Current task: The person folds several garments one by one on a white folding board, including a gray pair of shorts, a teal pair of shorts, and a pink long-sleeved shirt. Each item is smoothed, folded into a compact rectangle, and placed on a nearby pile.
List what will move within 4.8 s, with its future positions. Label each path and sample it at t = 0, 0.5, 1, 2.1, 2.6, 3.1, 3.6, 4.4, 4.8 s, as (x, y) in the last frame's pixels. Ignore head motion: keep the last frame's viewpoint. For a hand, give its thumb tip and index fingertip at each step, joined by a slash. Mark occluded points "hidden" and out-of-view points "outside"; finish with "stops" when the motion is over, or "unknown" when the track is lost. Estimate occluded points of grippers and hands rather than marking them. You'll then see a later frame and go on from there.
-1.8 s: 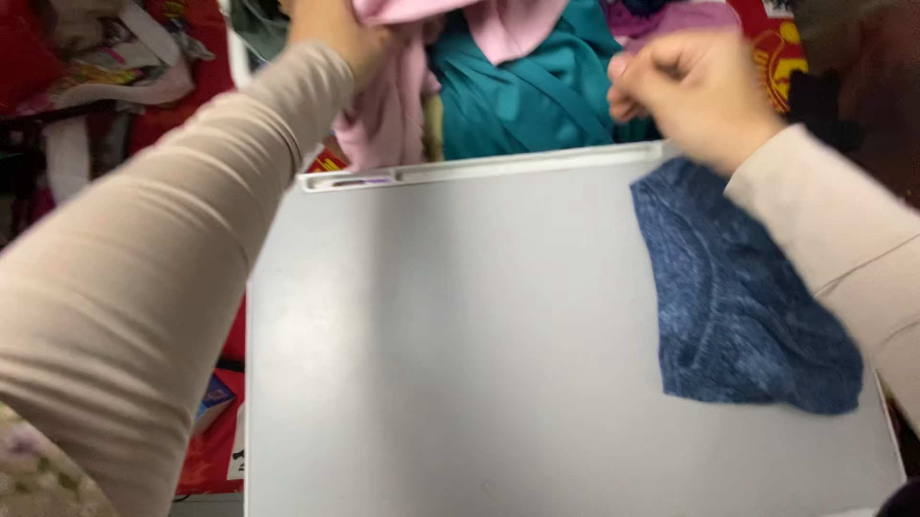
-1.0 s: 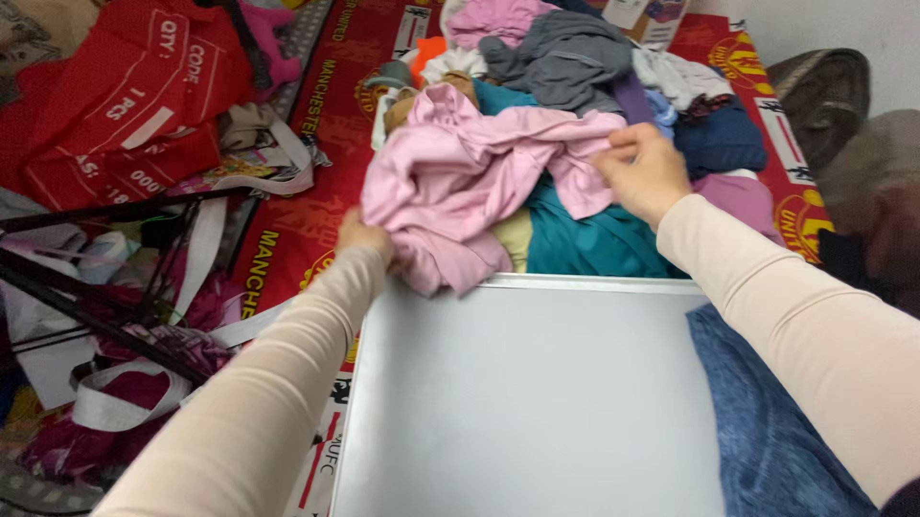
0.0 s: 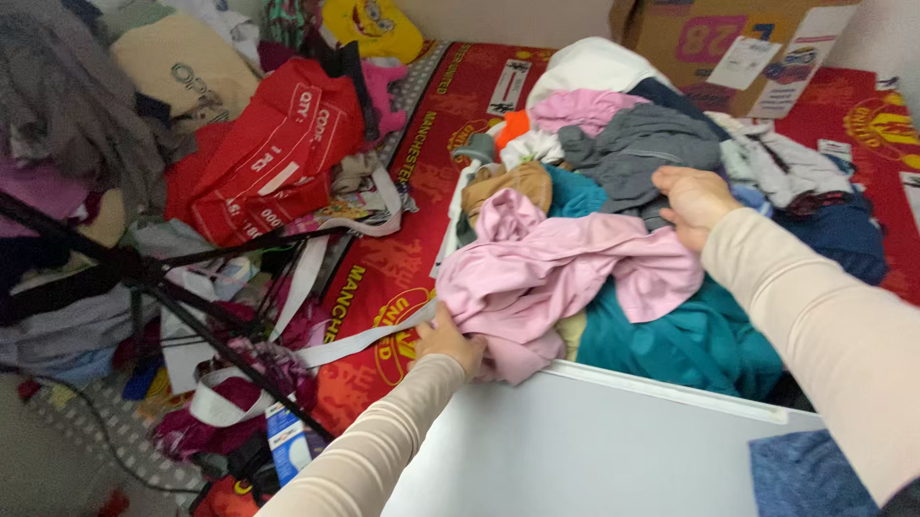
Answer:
gray shorts: (640, 155) (759, 203) (717, 354) outside outside outside outside outside outside
pink long-sleeved shirt: (539, 280) (537, 283) (551, 187) (511, 315) stops
left hand: (485, 342)/(437, 293) (520, 322)/(517, 280) (557, 115)/(516, 104) outside/(574, 507) (542, 510)/(553, 490) (523, 408)/(523, 398) outside (629, 490)/(627, 449) (565, 421)/(587, 399)
right hand: (657, 175)/(651, 167) (866, 114)/(864, 99) (811, 287)/(758, 290) outside outside outside outside (623, 508)/(668, 482) outside/(614, 509)

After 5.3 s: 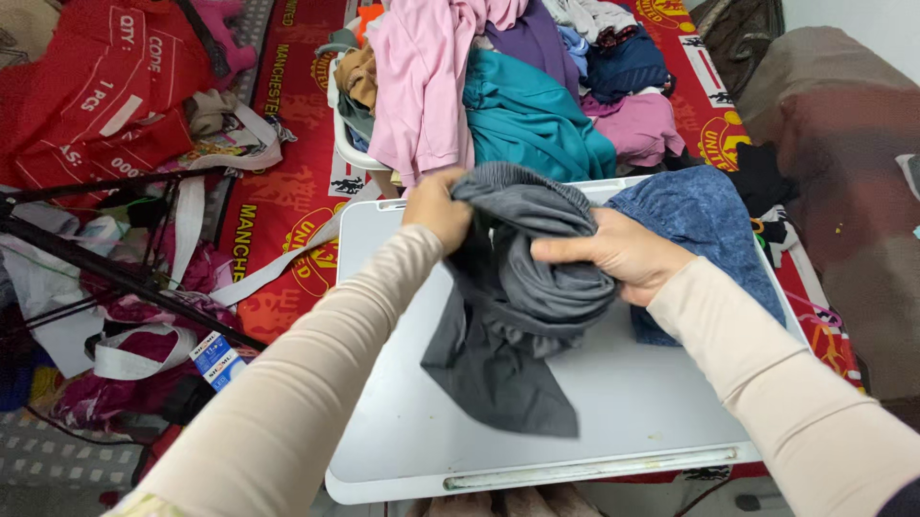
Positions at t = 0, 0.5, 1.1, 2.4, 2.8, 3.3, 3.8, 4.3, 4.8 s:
gray shorts: (520, 294) (515, 261) (482, 238) (505, 271) (528, 257) (483, 266) (491, 263) (507, 260) (456, 246)
left hand: (485, 202)/(489, 181) (497, 195)/(506, 191) (445, 116)/(509, 151) (427, 254)/(433, 225) (409, 194)/(433, 190) (451, 116)/(492, 168) (444, 223)/(439, 200) (444, 247)/(423, 224) (389, 151)/(435, 158)
right hand: (544, 251)/(526, 231) (542, 247)/(530, 228) (572, 165)/(546, 179) (559, 196)/(533, 195) (655, 189)/(624, 187) (502, 244)/(485, 231) (558, 183)/(559, 199) (632, 135)/(638, 154) (588, 169)/(581, 173)

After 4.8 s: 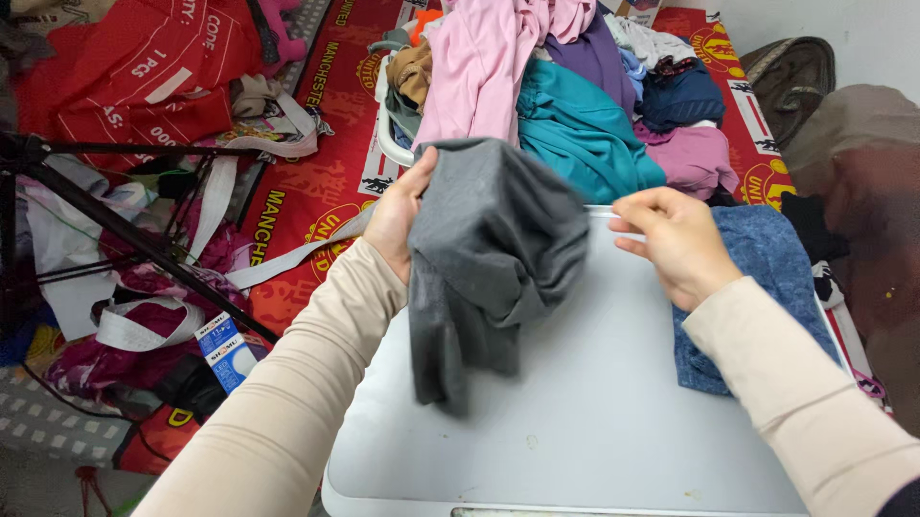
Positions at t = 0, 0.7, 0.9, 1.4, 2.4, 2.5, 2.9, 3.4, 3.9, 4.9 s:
gray shorts: (486, 256) (508, 276) (484, 285) (496, 296) (536, 231) (528, 222) (488, 253) (484, 249) (255, 160) (529, 297)
left hand: (433, 153)/(476, 166) (486, 143)/(531, 173) (437, 161)/(480, 196) (460, 174)/(483, 194) (353, 146)/(362, 131) (381, 135)/(383, 115) (469, 168)/(483, 120) (332, 252)/(338, 249) (59, 171)/(49, 155) (679, 402)/(657, 408)
right hand: (629, 196)/(620, 200) (515, 268)/(492, 273) (578, 225)/(551, 230) (578, 255)/(587, 220) (666, 185)/(672, 174) (625, 183)/(620, 166) (504, 234)/(517, 225) (575, 138)/(571, 136) (450, 59)/(447, 51) (643, 211)/(628, 212)

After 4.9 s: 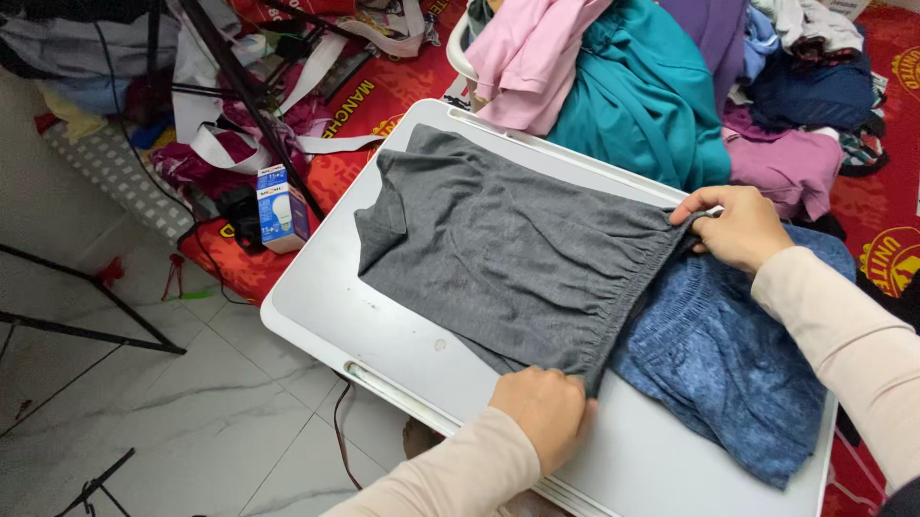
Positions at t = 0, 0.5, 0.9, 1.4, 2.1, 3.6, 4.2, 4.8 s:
gray shorts: (515, 251) (527, 263) (510, 281) (498, 266) (548, 153) (498, 230) (488, 228) (486, 231)
left hand: (588, 410)/(568, 406) (422, 175)/(415, 175) (444, 145)/(423, 147) (435, 109)/(427, 113) (459, 22)/(465, 11) (439, 94)/(437, 108) (438, 98)/(445, 110) (408, 127)/(411, 138)
right hand: (693, 225)/(676, 220) (691, 250)/(697, 244) (678, 264)/(697, 255) (687, 267)/(697, 258) (791, 213)/(801, 197) (522, 315)/(565, 277) (566, 238)/(606, 211) (569, 245)/(609, 220)

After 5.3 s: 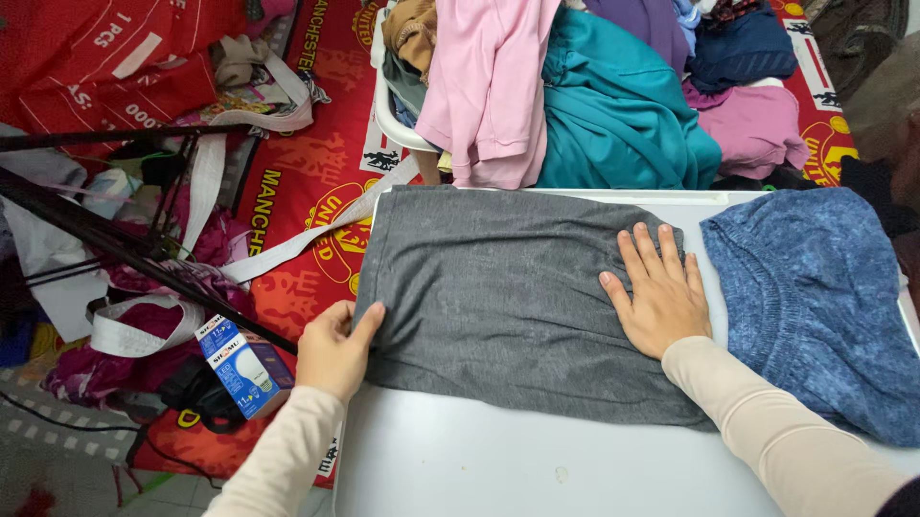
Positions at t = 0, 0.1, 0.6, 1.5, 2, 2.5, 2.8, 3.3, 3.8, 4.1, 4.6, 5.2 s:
gray shorts: (520, 302) (520, 301) (516, 304) (516, 302) (519, 295) (573, 126) (541, 328) (540, 346) (541, 345) (540, 344) (484, 361) (443, 332)
left hand: (375, 302)/(369, 325) (367, 312)/(362, 320) (375, 234)/(365, 247) (402, 202)/(420, 179) (401, 194)/(386, 188) (317, 139)/(325, 114) (369, 423)/(380, 400) (521, 286)/(507, 249) (511, 298)/(469, 241) (578, 349)/(554, 284) (410, 227)/(474, 246) (381, 237)/(383, 230)
right hand: (606, 277)/(625, 233) (606, 276)/(625, 232) (605, 277)/(625, 232) (624, 260)/(625, 230) (661, 245)/(670, 226) (786, 195)/(797, 148) (731, 437)/(712, 399) (577, 317)/(597, 266) (658, 336)/(711, 308) (659, 333)/(706, 319) (480, 316)/(498, 275) (427, 420)/(435, 368)

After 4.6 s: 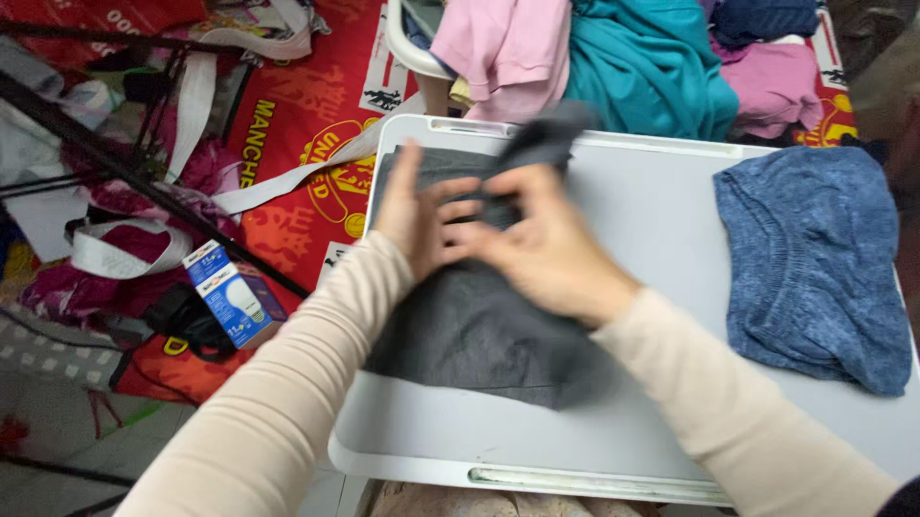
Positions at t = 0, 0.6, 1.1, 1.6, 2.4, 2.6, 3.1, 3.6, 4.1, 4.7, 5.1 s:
gray shorts: (482, 294) (443, 265) (428, 239) (438, 285) (729, 228) (797, 234) (807, 287) (779, 299) (791, 281) (794, 270) (794, 270)
pink long-sleeved shirt: (506, 47) (506, 47) (506, 47) (506, 47) (506, 47) (506, 47) (506, 47) (506, 47) (506, 47) (506, 47) outside
left hand: (417, 153)/(479, 183) (383, 169)/(385, 164) (370, 125)/(378, 129) (486, 188)/(482, 151) (741, 60)/(723, 71) (881, 43)/(856, 35) (850, 197)/(884, 163) (852, 172)/(864, 172) (832, 256)/(863, 205) (743, 136)/(749, 116) (566, 12)/outside
right hand: (483, 244)/(504, 207) (423, 340)/(434, 293) (403, 362)/(402, 337) (474, 327)/(520, 308) (827, 336)/(826, 319) (905, 337)/(882, 323) outside (883, 358)/(905, 355) (864, 253)/(889, 214) (839, 371)/(870, 319) (863, 376)/(864, 338)

